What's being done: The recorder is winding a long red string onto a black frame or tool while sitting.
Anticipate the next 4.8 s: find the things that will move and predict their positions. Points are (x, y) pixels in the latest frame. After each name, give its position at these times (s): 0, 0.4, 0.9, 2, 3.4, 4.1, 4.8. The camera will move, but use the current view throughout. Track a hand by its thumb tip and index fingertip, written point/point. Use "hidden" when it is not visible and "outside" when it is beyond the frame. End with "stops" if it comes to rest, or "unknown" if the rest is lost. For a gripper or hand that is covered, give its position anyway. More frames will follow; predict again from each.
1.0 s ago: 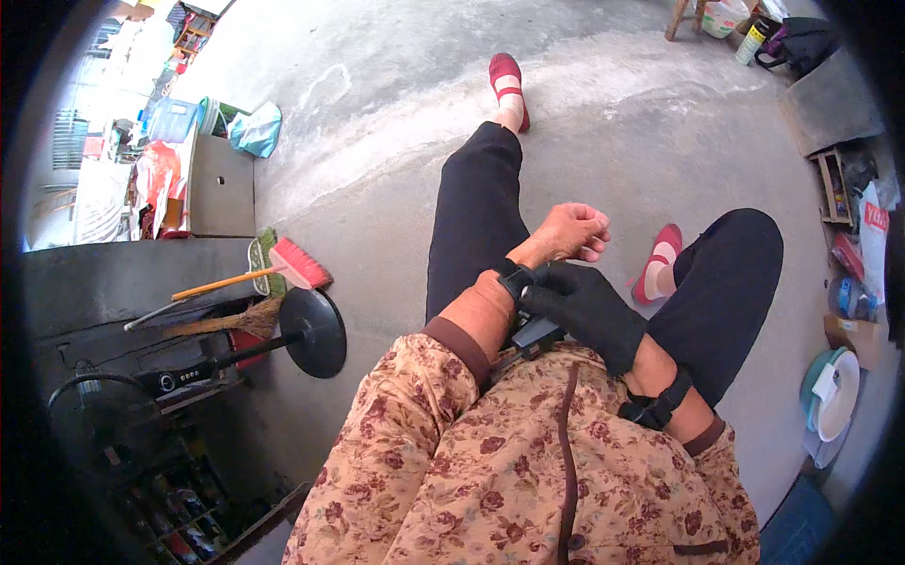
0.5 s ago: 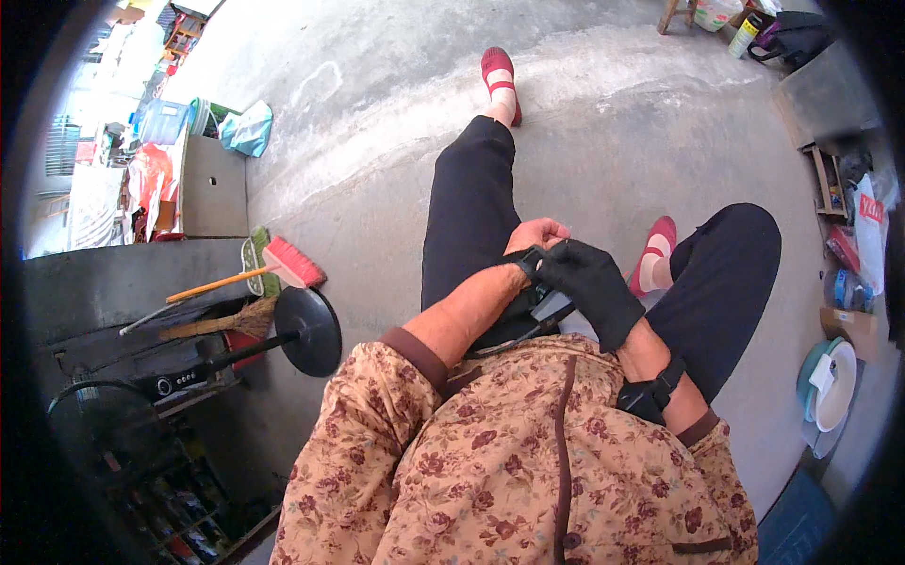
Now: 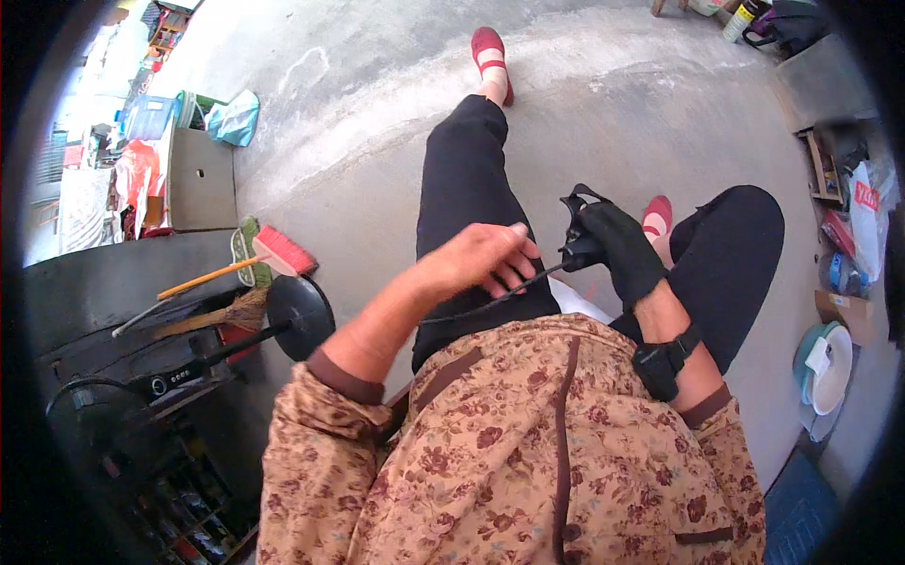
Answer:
black strap-mounted camera with cable: (578, 247) (553, 265) (544, 265) (594, 247) (575, 225) (596, 248) (597, 275)
left hand: (528, 234)/(537, 261) (507, 295)/(512, 314) (500, 261)/(512, 236) (646, 290)/(656, 292) (654, 301)/(640, 273) (635, 321)/(639, 296) (640, 345)/(634, 325)
right hand: (586, 212)/(578, 216) (573, 228)/(557, 242) (595, 201)/(581, 227) (587, 195)/(564, 166) (607, 190)/(617, 194) (615, 211)/(624, 212) (624, 247)/(626, 245)

